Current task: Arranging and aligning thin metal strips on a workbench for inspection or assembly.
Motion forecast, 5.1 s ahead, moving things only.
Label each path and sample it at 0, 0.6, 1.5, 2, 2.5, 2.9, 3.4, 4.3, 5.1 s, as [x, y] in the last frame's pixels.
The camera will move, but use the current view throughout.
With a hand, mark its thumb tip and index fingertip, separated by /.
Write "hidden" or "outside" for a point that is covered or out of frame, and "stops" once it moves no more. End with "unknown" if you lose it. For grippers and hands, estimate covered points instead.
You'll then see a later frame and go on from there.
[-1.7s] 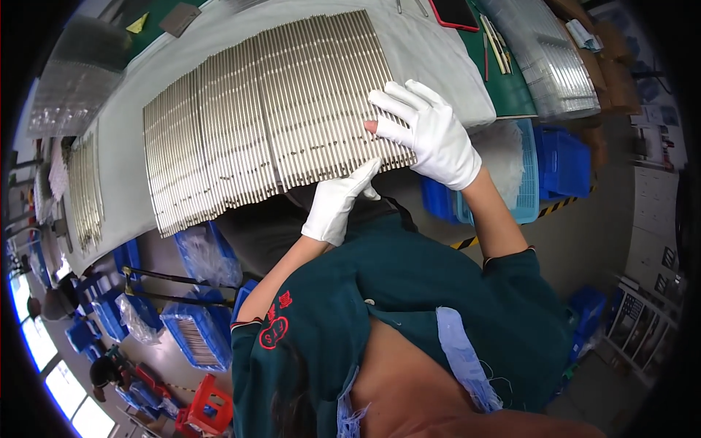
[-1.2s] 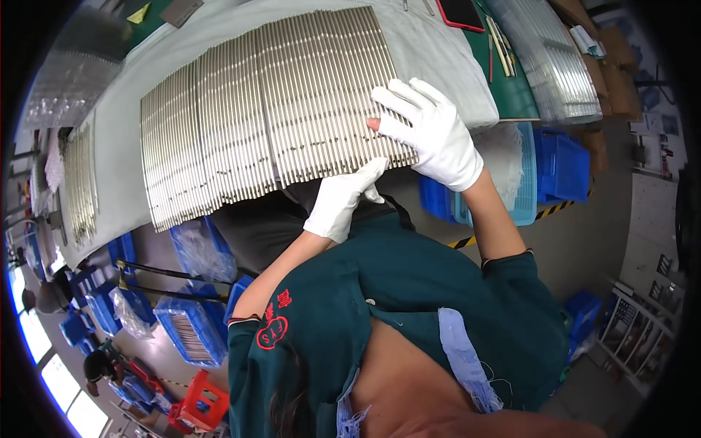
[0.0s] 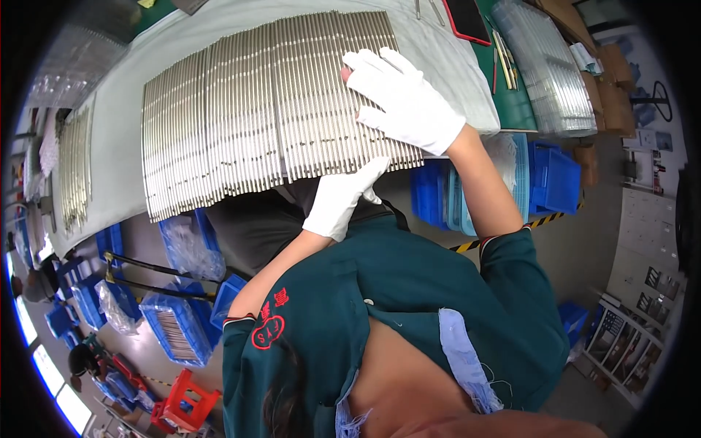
left hand: [377, 165]/[382, 171] [375, 168]/[382, 175] [372, 170]/[374, 180] [382, 184]/[375, 201] [391, 197]/[403, 191] [405, 195]/[419, 185] [392, 194]/[392, 202] [354, 167]/[362, 161] [357, 167]/[363, 168]

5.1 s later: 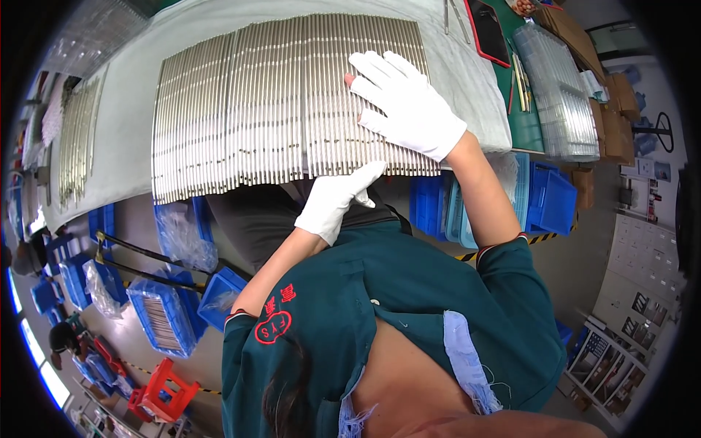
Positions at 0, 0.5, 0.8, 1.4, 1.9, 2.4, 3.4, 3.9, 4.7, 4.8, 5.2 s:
left hand: [372, 170]/[376, 172] [366, 167]/[372, 165] [360, 167]/[369, 162] [351, 167]/[355, 163] [348, 164]/[350, 160] [348, 165]/[351, 163] [342, 196]/[354, 188] [333, 199]/[349, 189] [336, 178]/[337, 179] [332, 182]/[338, 173] [329, 176]/[332, 173]
right hand: [365, 115]/[351, 77] [369, 116]/[347, 81] [369, 117]/[346, 84] [369, 115]/[346, 86] [364, 128]/[337, 100] [365, 129]/[338, 103] [317, 2]/outside outside [320, 109]/[297, 71] [321, 109]/[296, 70] unknown

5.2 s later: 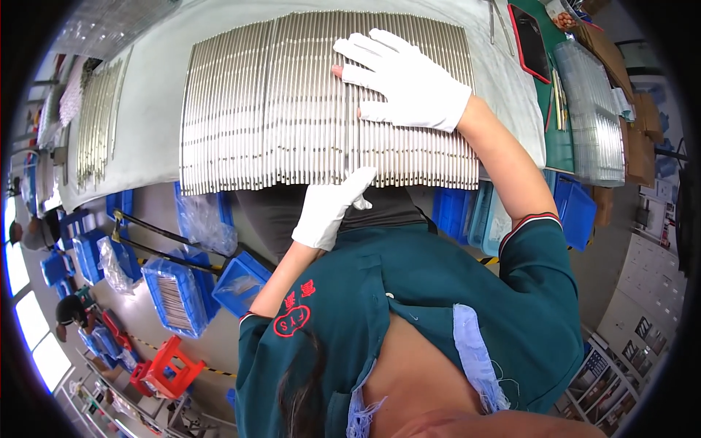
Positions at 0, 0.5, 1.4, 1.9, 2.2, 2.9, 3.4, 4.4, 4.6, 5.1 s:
left hand: [365, 176]/[367, 173] [358, 174]/[362, 171] [390, 206]/[403, 197] [391, 203]/[403, 197] [417, 216]/[428, 205] [418, 211]/[431, 199] [368, 200]/[380, 194] [357, 169]/[360, 170] [357, 170]/[362, 174] [363, 172]/[367, 181]

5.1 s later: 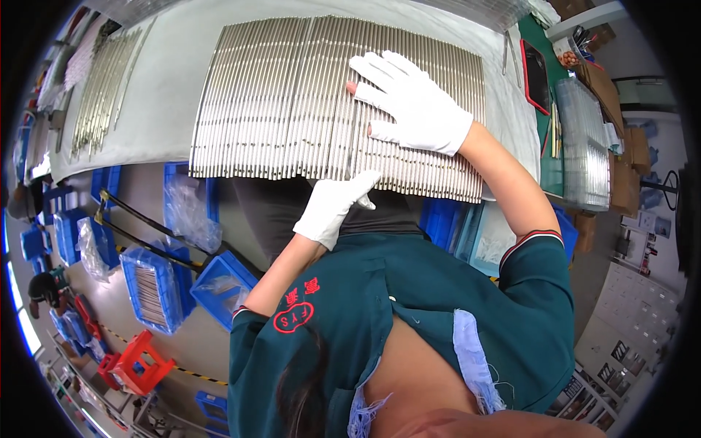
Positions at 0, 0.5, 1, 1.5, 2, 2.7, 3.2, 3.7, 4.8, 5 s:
left hand: [373, 178]/[373, 188] [369, 185]/[375, 183] [363, 186]/[372, 180] [363, 173]/[369, 179] [359, 177]/[357, 186] [358, 177]/[353, 198] [344, 171]/[343, 187] [346, 172]/[347, 182] [336, 165]/[339, 179] [338, 167]/[341, 176]

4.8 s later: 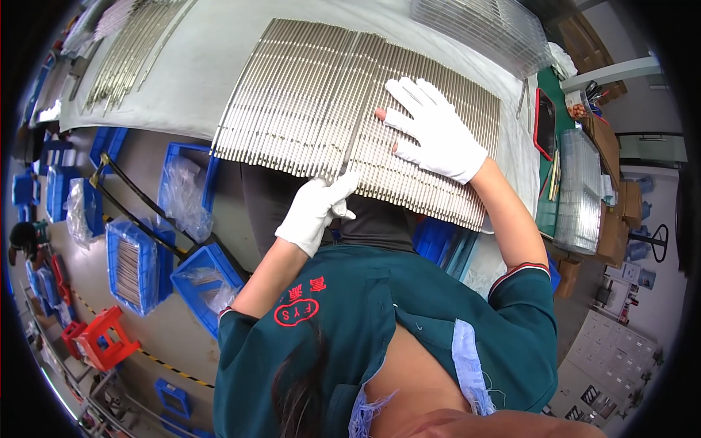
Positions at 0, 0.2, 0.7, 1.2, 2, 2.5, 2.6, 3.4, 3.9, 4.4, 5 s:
row of thin shiny metal strips: [422, 130] [421, 129] [417, 129] [417, 128] [413, 130] [414, 131] [413, 130] [418, 123] [418, 124] [409, 135] [408, 126]
left hand: [352, 175]/[351, 189] [354, 177]/[353, 187] [346, 172]/[345, 185] [334, 185]/[340, 201] [364, 163]/[373, 192] [368, 161]/[376, 188] [367, 160]/[376, 187] [375, 156]/[378, 182] [368, 156]/[374, 179] [357, 182]/[374, 181] [341, 182]/[338, 189]

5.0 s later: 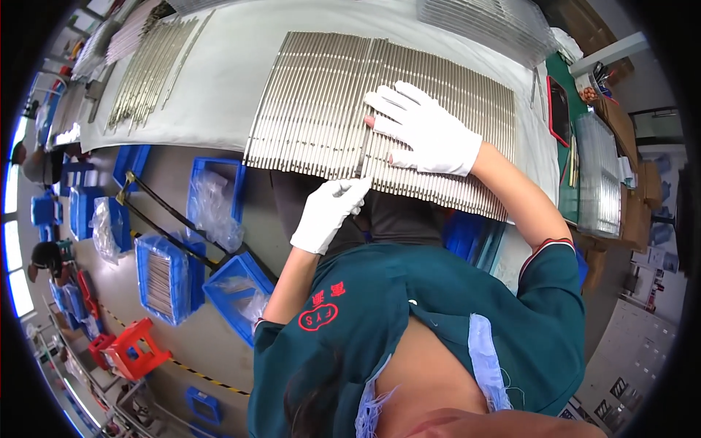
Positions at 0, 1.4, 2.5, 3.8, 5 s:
left hand: [368, 183]/[366, 191] [366, 174]/[366, 186] [355, 173]/[355, 183] [357, 166]/[356, 171] [353, 167]/[356, 170]

